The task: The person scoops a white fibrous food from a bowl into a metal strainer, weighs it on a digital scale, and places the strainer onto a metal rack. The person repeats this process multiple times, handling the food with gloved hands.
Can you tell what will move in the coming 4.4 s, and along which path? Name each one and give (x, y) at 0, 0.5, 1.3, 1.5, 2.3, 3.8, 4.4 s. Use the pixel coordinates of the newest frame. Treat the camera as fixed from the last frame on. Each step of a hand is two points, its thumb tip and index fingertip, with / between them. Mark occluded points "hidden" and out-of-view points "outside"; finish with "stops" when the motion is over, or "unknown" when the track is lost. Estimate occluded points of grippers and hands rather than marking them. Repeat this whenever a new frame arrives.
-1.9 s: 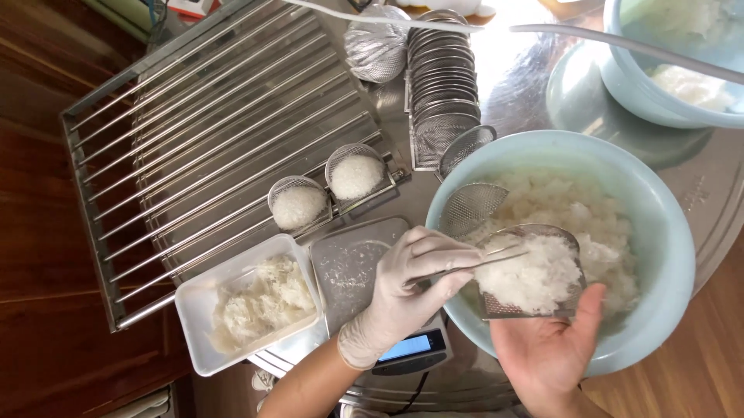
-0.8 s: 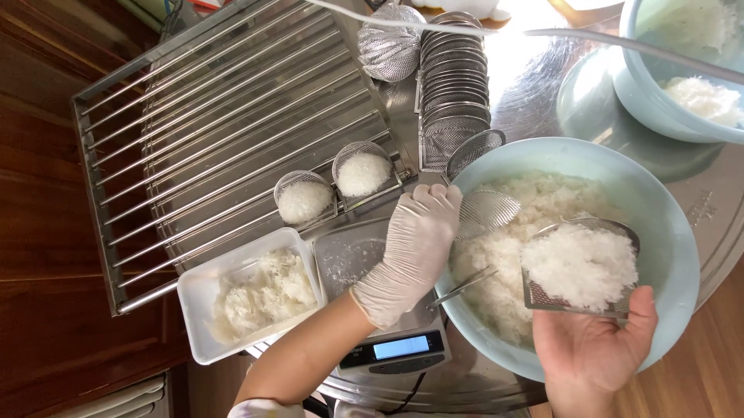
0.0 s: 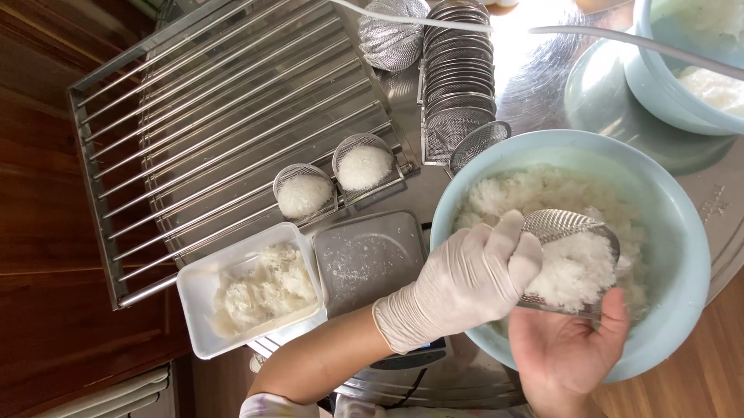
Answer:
metal mesh strainer mold filled with white food: (567, 268) (566, 270) (560, 270) (549, 273) (552, 270) (541, 268) (535, 266)
domed perforated metal press: (560, 229) (558, 245) (549, 264) (541, 270) (549, 269) (538, 259) (531, 260)
left hand: (509, 241)/(523, 243) (513, 273)/(523, 271) (524, 301)/(527, 237) (518, 310)/(522, 236) (529, 311)/(547, 241) (530, 297)/(556, 253) (516, 294)/(544, 259)
right hand: (616, 289)/(597, 241) (613, 292)/(588, 244) (618, 295)/(587, 243) (606, 295)/(573, 249) (609, 293)/(576, 247) (604, 283)/(554, 240) (558, 264)/(521, 238)

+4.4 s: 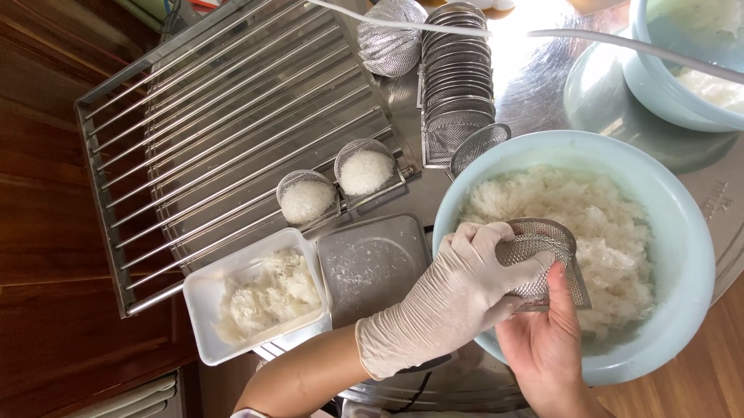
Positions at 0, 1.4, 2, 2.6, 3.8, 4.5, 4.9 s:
metal mesh strainer mold filled with white food: (538, 266) (545, 267) (566, 280) (515, 312) (553, 267) (548, 267) (555, 267)
domed perforated metal press: (534, 259) (539, 264) (561, 277) (505, 307) (549, 264) stops
left hand: (520, 294)/(547, 258) (528, 298)/(549, 261) (525, 245)/(536, 227) (558, 285)/(571, 291) (519, 305)/(534, 234) (516, 299)/(554, 249) (570, 330)/(566, 260)
right hand: (561, 263)/(524, 238) (560, 267)/(528, 240) (610, 279)/(579, 230) (581, 279)/(513, 263) (612, 286)/(544, 243) (603, 283)/(541, 242) (615, 286)/(554, 235)

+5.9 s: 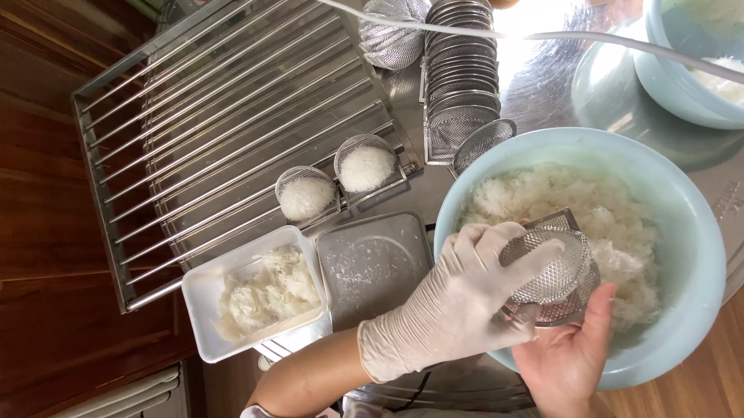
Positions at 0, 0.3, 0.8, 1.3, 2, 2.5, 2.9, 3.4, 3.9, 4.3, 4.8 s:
metal mesh strainer mold filled with white food: (553, 271) (551, 270) (556, 272) (558, 273) (594, 270) (614, 275) (552, 308) (267, 193) (236, 218) (252, 221) (244, 225)
domed perforated metal press: (545, 265) (547, 269) (553, 272) (535, 267) (500, 221) (503, 231) (505, 239) (507, 248) stops
left hand: (527, 310)/(554, 252) (530, 307)/(558, 257) (519, 298)/(562, 261) (514, 307)/(524, 257) (497, 272)/(495, 202) (600, 266)/(620, 249) (580, 257)/(572, 253) (243, 159)/(245, 162) (204, 207)/(212, 206) (219, 216)/(226, 218) (292, 175)/(304, 173)
right hand: (612, 287)/(553, 239) (609, 285)/(549, 240) (585, 274)/(551, 245) (626, 286)/(566, 232) (678, 284)/(630, 233) (721, 251)/(645, 219) (623, 218)/(508, 229) (496, 357)/(475, 331) (310, 351)/(286, 325) (345, 334)/(292, 324) (328, 380)/(318, 353)

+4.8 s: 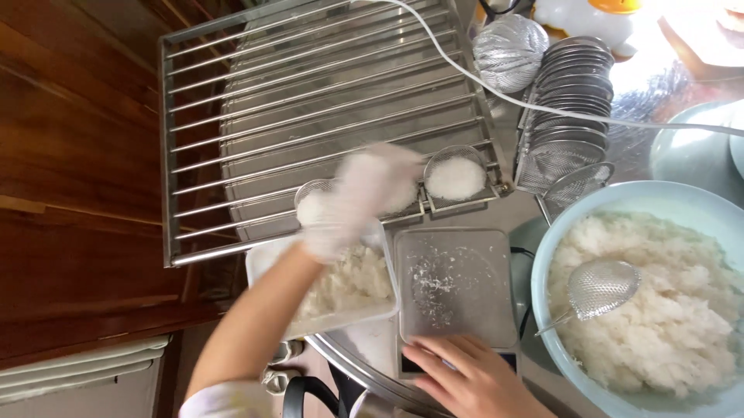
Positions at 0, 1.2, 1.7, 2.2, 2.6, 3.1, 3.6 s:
domed perforated metal press: (602, 288) hidden (621, 244) (608, 237) stops
metal mesh strainer mold: (575, 188) (725, 290) outside outside outside outside outside
left hand: (406, 166)/(416, 167) (708, 256)/(694, 250) (594, 218)/(607, 237) (543, 281)/(520, 304) (607, 308)/(621, 291) (582, 352)/(606, 340) (584, 344)/(613, 328)
right hand: (412, 378)/(407, 348) outside outside outside outside outside outside

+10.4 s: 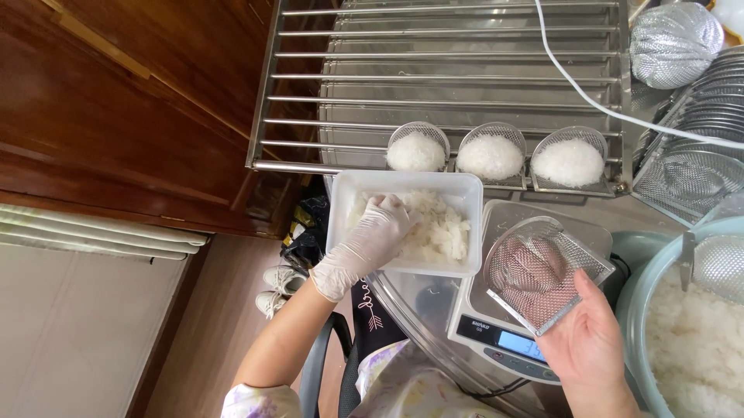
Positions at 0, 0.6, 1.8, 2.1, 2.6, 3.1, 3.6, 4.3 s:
metal mesh strainer mold: (544, 273) (532, 268) (505, 296) (514, 287) (515, 279) stops
left hand: (375, 210)/(412, 211) (389, 226)/(411, 214) (486, 259)/(517, 270) (484, 262)/(523, 269) (491, 297)/(515, 293) (485, 291)/(513, 286) (493, 288)/(511, 292) (487, 289)/(515, 286)
right hand: (579, 270)/(546, 240) (560, 261)/(525, 239) (520, 280)/(497, 263) (510, 283)/(500, 266) (515, 275)/(508, 254) (510, 278)/(504, 255) (513, 275)/(505, 255) (511, 281)/(508, 258)

